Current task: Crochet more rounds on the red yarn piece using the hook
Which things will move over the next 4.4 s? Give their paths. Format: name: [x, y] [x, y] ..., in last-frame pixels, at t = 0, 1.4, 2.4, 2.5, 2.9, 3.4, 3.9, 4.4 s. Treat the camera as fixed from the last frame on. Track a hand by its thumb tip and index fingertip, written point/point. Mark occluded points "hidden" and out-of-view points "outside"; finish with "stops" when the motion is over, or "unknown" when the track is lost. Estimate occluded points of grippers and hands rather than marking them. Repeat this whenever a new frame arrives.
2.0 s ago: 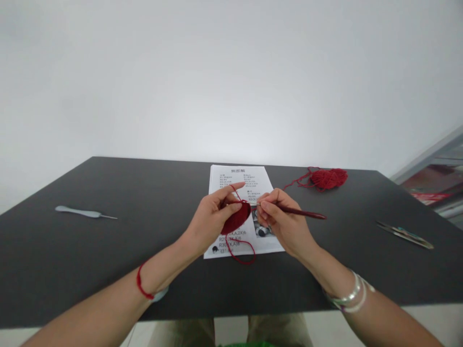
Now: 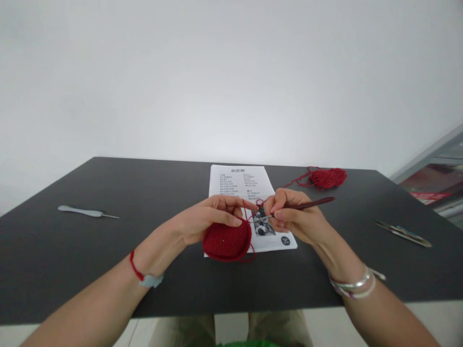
red crocheted piece: [227, 240] [238, 220] [241, 221] [242, 228] [242, 218] [241, 214] [242, 222] [242, 225]
crochet hook with dark red handle: [292, 209] [297, 219] [290, 226] [279, 236] [288, 221] [289, 228] [288, 205] [293, 215]
left hand: [246, 225]/[257, 211] [253, 205]/[250, 191] [252, 202]/[249, 185] [255, 208]/[254, 192] [253, 199]/[247, 182] [247, 199]/[247, 182] [254, 205]/[251, 184] [250, 207]/[251, 190]
right hand: [274, 215]/[279, 213] [265, 206]/[271, 213] [262, 210]/[265, 214] [257, 218]/[255, 225] [261, 209]/[264, 212] [262, 212]/[264, 217] [264, 202]/[271, 206] [260, 209]/[266, 209]

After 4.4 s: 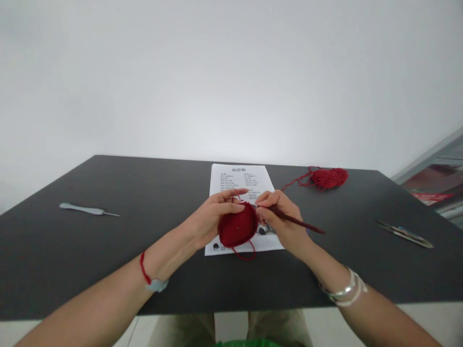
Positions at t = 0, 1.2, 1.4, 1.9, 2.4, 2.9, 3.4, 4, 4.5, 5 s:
red crocheted piece: [238, 227] [234, 223] [234, 223] [235, 223] [238, 227] [237, 215] [236, 219] [239, 227] [224, 234] [222, 242]
crochet hook with dark red handle: [288, 218] [284, 207] [286, 207] [289, 230] [266, 244] [290, 214] [289, 209] [287, 223] [287, 211] [287, 213]
left hand: [246, 209]/[248, 191] [249, 210]/[247, 195] [248, 211]/[247, 193] [249, 208]/[246, 192] [254, 209]/[252, 196] [244, 202]/[247, 186] [245, 207]/[247, 191] [249, 210]/[250, 192] [239, 218]/[247, 202] [241, 228]/[252, 215]
right hand: [256, 211]/[262, 211] [262, 205]/[268, 206] [263, 206]/[270, 210] [259, 213]/[263, 222] [253, 219]/[249, 227] [260, 205]/[265, 210] [263, 206]/[270, 210] [256, 212]/[261, 214] [263, 216]/[269, 214] [268, 220]/[274, 218]

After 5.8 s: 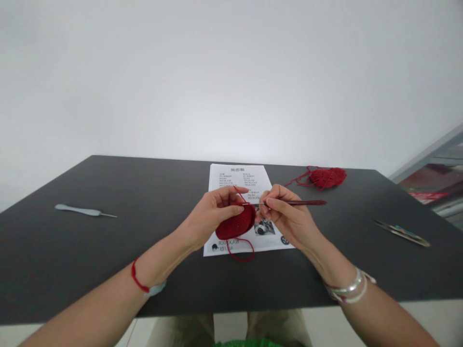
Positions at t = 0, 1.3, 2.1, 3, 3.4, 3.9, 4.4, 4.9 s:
red crocheted piece: [236, 223] [240, 230] [238, 216] [239, 223] [241, 229] [224, 231] [222, 238] [239, 230]
crochet hook with dark red handle: [288, 202] [273, 241] [292, 223] [285, 206] [286, 235] [287, 207] [287, 208] [282, 202]
left hand: [248, 209]/[249, 193] [256, 214]/[256, 198] [246, 202]/[248, 183] [251, 209]/[251, 183] [253, 211]/[255, 191] [237, 216]/[247, 198] [238, 224]/[250, 209] [251, 216]/[253, 196]
right hand: [267, 200]/[274, 205] [254, 222]/[249, 231] [261, 211]/[265, 216] [262, 202]/[271, 208] [257, 216]/[259, 218] [263, 212]/[270, 210] [266, 215]/[274, 214] [262, 200]/[269, 204]

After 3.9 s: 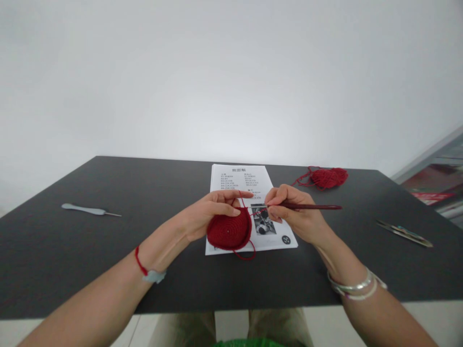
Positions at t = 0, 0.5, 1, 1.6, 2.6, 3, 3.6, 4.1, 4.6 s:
red crocheted piece: [229, 230] [227, 237] [244, 229] [245, 222] [243, 222] [245, 225] stops
crochet hook with dark red handle: [292, 206] [293, 208] [287, 202] [290, 201] [285, 222] [287, 220] [289, 217] [306, 211] [305, 220]
left hand: [243, 216]/[252, 197] [244, 223]/[255, 208] [256, 215]/[258, 196] [254, 210]/[255, 193] [255, 209]/[253, 191] [255, 209]/[253, 189] [256, 208]/[250, 185] [255, 208]/[252, 190] [254, 206]/[254, 201]
right hand: [268, 211]/[275, 209] [271, 214]/[279, 213] [267, 200]/[274, 204] [273, 199]/[279, 203] [254, 211]/[258, 210] [256, 206]/[257, 213] [255, 205]/[258, 213] [278, 196]/[277, 197] [277, 204]/[280, 216]

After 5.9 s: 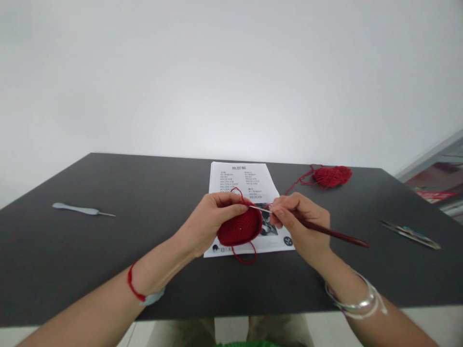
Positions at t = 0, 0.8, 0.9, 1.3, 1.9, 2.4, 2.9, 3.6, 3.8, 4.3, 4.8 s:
crochet hook with dark red handle: [310, 225] [291, 206] [285, 205] [286, 207] [302, 211] [305, 214] [306, 214] [305, 215] [305, 214] [299, 216] [292, 224]
left hand: [254, 208]/[253, 206] [257, 214]/[257, 207] [256, 213]/[256, 202] [255, 213]/[253, 193] [254, 214]/[252, 190] [254, 213]/[250, 185] [254, 213]/[254, 193] [254, 206]/[250, 206] [253, 207]/[251, 206] [258, 211]/[250, 181] [257, 210]/[243, 180]
right hand: [272, 210]/[276, 219] [271, 196]/[275, 209] [269, 192]/[272, 206] [269, 191]/[267, 205] [280, 195]/[280, 210] [281, 196]/[281, 212] [282, 195]/[283, 211] [283, 195]/[284, 212] [282, 197]/[282, 212] [271, 200]/[272, 212] [259, 213]/[265, 212]

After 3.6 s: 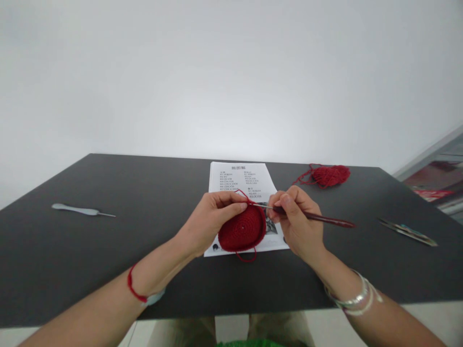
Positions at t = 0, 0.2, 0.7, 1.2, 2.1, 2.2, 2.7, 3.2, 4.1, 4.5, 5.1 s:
red crocheted piece: [242, 228] [243, 228] [245, 231] [240, 230] [238, 228] [238, 228] [240, 230] [240, 230] [240, 238] [244, 230] [240, 221]
crochet hook with dark red handle: [303, 214] [303, 214] [297, 215] [291, 223] [280, 205] [281, 204] [279, 198] [290, 193] [298, 196] [282, 197] [277, 200]
left hand: [253, 206]/[249, 206] [252, 206]/[250, 206] [257, 211]/[249, 181] [256, 210]/[242, 181] [252, 211]/[246, 181] [252, 211]/[246, 182] [255, 214]/[249, 181] [256, 217]/[249, 182] [260, 220]/[255, 189] [260, 220]/[254, 182] [250, 206]/[242, 179]
right hand: [281, 195]/[282, 211] [280, 197]/[280, 212] [269, 200]/[270, 212] [258, 213]/[264, 212] [265, 202]/[270, 204] [267, 203]/[272, 205] [268, 197]/[273, 201] [273, 195]/[279, 198] [273, 204]/[280, 207] [269, 198]/[277, 200] [264, 196]/[274, 201]

